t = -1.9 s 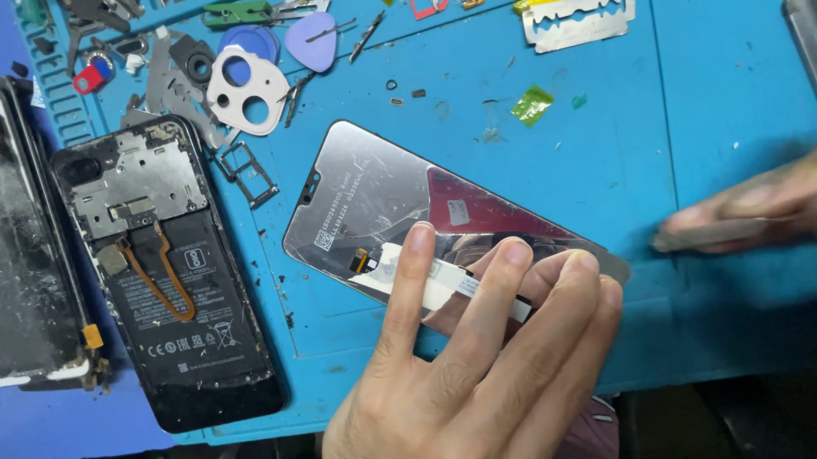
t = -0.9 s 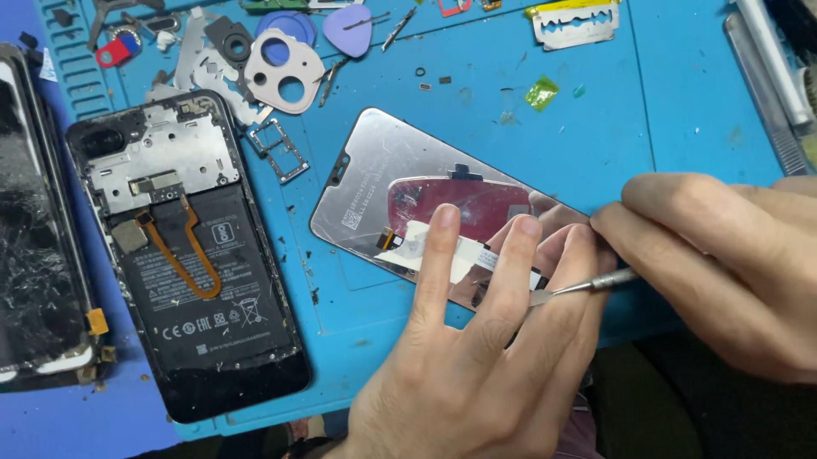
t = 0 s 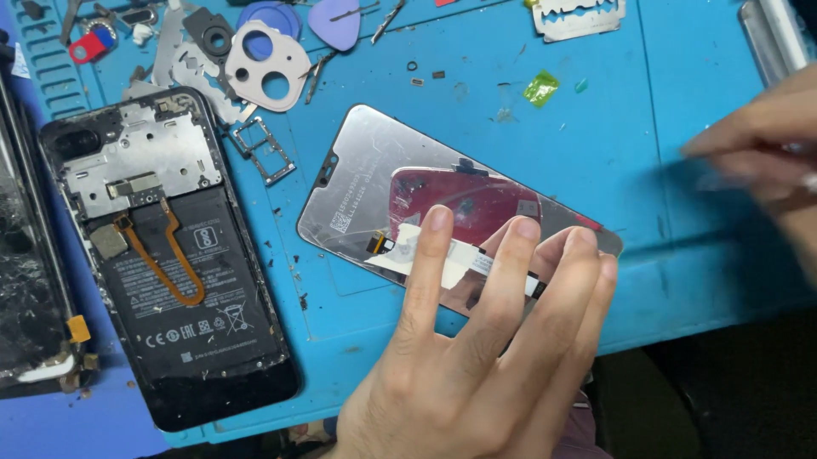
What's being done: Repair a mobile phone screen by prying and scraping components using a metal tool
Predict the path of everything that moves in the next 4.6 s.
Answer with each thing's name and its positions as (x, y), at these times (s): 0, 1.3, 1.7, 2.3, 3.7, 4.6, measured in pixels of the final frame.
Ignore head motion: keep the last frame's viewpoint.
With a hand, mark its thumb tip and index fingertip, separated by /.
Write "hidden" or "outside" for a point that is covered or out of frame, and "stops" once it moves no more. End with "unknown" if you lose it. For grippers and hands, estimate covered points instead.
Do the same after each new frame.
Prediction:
phone screen panel with mirrored back: (451, 227) (473, 236) (463, 226) (450, 232) stops
metal spatula pry tool: (807, 185) (729, 201) stops
black curved tweezers: hidden hidden outside (716, 254) (718, 246) (713, 241)
left hand: (586, 304)/(609, 259) (601, 339)/(633, 269) (602, 320)/(623, 258) (598, 322)/(614, 258) (604, 308)/(612, 261) (598, 307)/(610, 267)

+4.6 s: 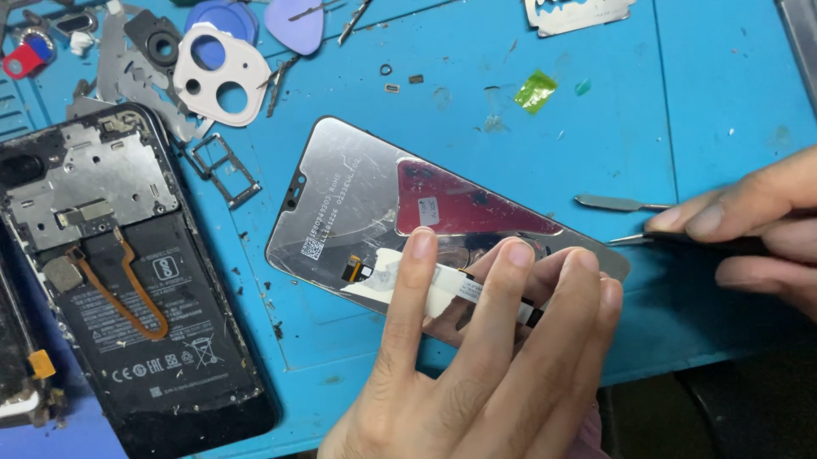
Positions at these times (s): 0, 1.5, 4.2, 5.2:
phone screen panel with mirrored back: (440, 246) (441, 244) (441, 253) (425, 276)
black curved tweezers: (734, 245) (735, 244) outside outside
left hand: (598, 331)/(613, 289) (602, 328)/(612, 287) (598, 341)/(616, 294) (575, 401)/(610, 318)
right hand: (731, 260)/(697, 216) (713, 267)/(686, 220) outside (793, 153)/(766, 123)

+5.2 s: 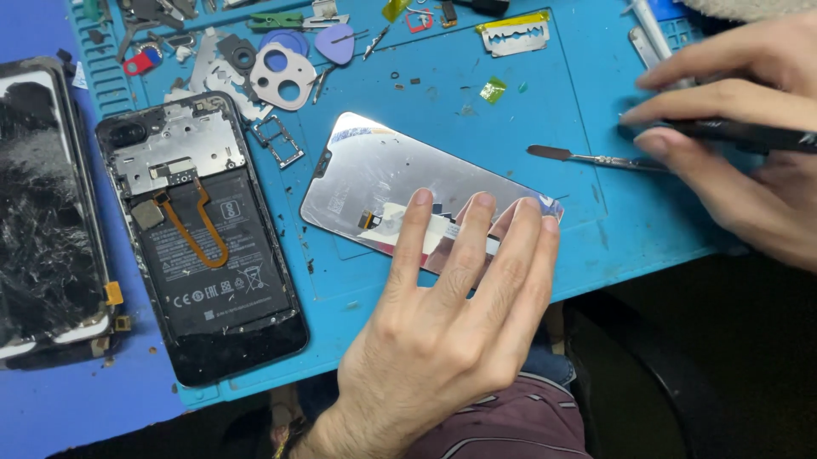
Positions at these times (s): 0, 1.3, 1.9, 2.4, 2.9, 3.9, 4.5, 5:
phone screen panel with mirrored back: (425, 204) (424, 213) (419, 214) (433, 198) (422, 186) (417, 190) (411, 190) (411, 193)
metal spatula pry tool: (645, 164) (667, 193) (665, 263) (734, 228) (720, 243) (713, 280) (712, 289) (702, 270)
black curved tweezers: (747, 134) (645, 102) stops
left hand: (530, 271)/(548, 223) (547, 247)/(555, 224) (545, 254)/(535, 220) (544, 218)/(540, 213) (540, 215)/(533, 200) (525, 209)/(517, 210) (520, 212)/(515, 206) (515, 204)/(511, 207)
right hand: (645, 125)/(630, 110) (675, 219)/(671, 186) (648, 274)/(615, 245) (576, 195)/(615, 207) (587, 236)/(582, 218) (602, 252)/(560, 247) (600, 265)/(570, 244) (599, 241)/(577, 245)

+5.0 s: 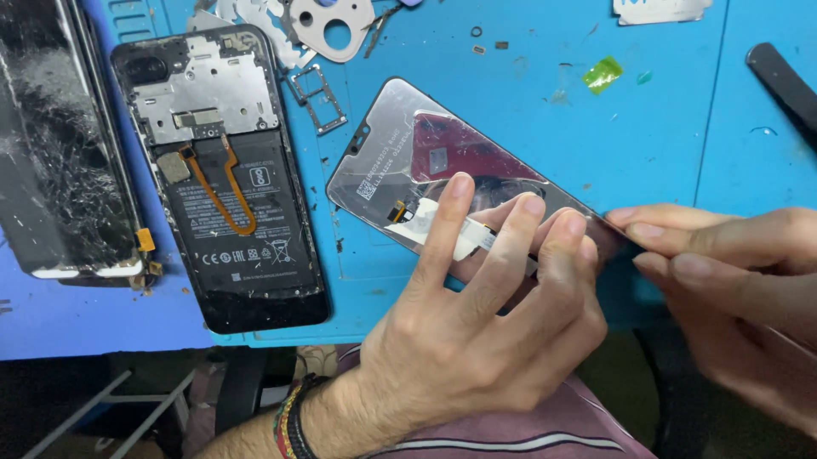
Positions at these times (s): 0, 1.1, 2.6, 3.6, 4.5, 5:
metal spatula pry tool: (772, 338) hidden (785, 322) (795, 313) (793, 317) (785, 333)
right hand: (663, 267)/(636, 263) (659, 248)/(639, 236) (662, 244)/(639, 250) (664, 242)/(645, 254) (669, 240)/(663, 268) (659, 252)/(628, 241)

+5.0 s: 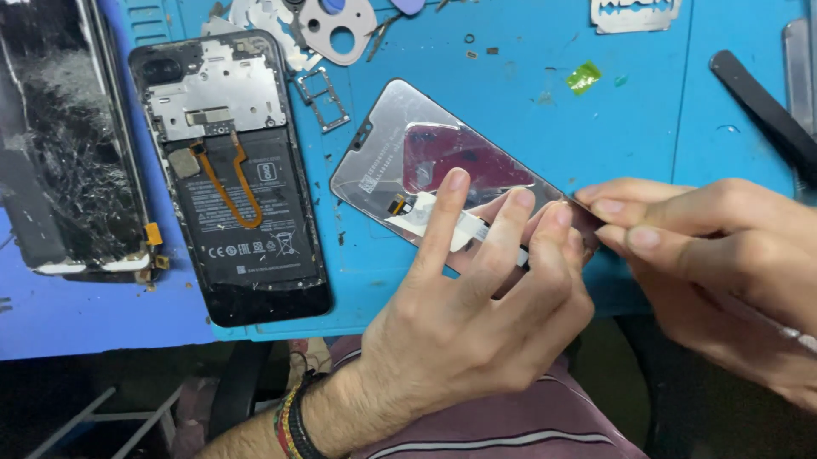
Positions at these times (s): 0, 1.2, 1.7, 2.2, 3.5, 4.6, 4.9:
metal spatula pry tool: (760, 315) (754, 290) (763, 291) (736, 202) (683, 219) (634, 208) (643, 195)
right hand: (644, 246)/(615, 236) (631, 231)/(605, 229) (642, 233)/(617, 223) (635, 221)/(600, 191) (629, 207)/(628, 208) (608, 188)/(561, 158) (590, 185)/(570, 180)

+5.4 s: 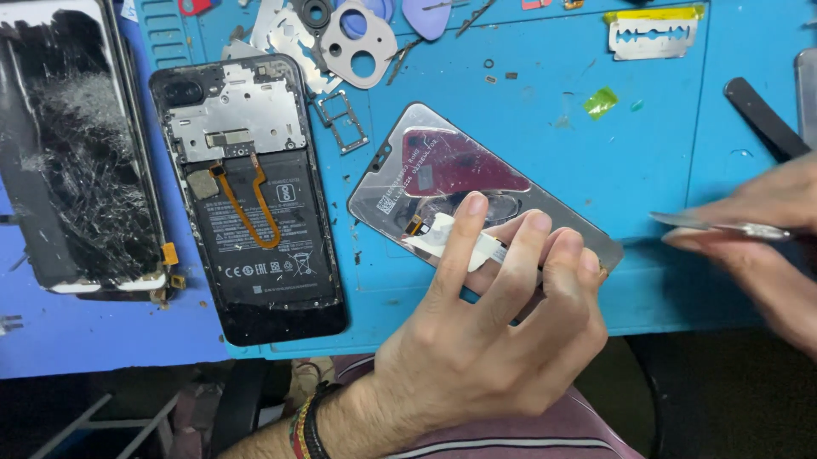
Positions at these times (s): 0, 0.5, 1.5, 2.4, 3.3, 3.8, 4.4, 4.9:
phone screen panel with mirrored back: (480, 217) (489, 211) (488, 235) (486, 231) stops
metal spatula pry tool: (772, 232) (756, 289) (783, 286) (772, 293) (780, 270) (768, 251) (762, 261) (749, 248)
left hand: (600, 259)/(580, 268) (609, 267)/(616, 248) (594, 263)/(589, 236) (580, 287)/(587, 237) (571, 273)/(583, 228) (570, 279)/(582, 236) stops
right hand: (666, 203)/(650, 190) (757, 221)/(738, 239) (707, 260)/(663, 221) (678, 258)/(632, 218) (662, 238)/(631, 228) (654, 232)/(628, 231) (649, 240)/(611, 227) (634, 234)/(616, 222)

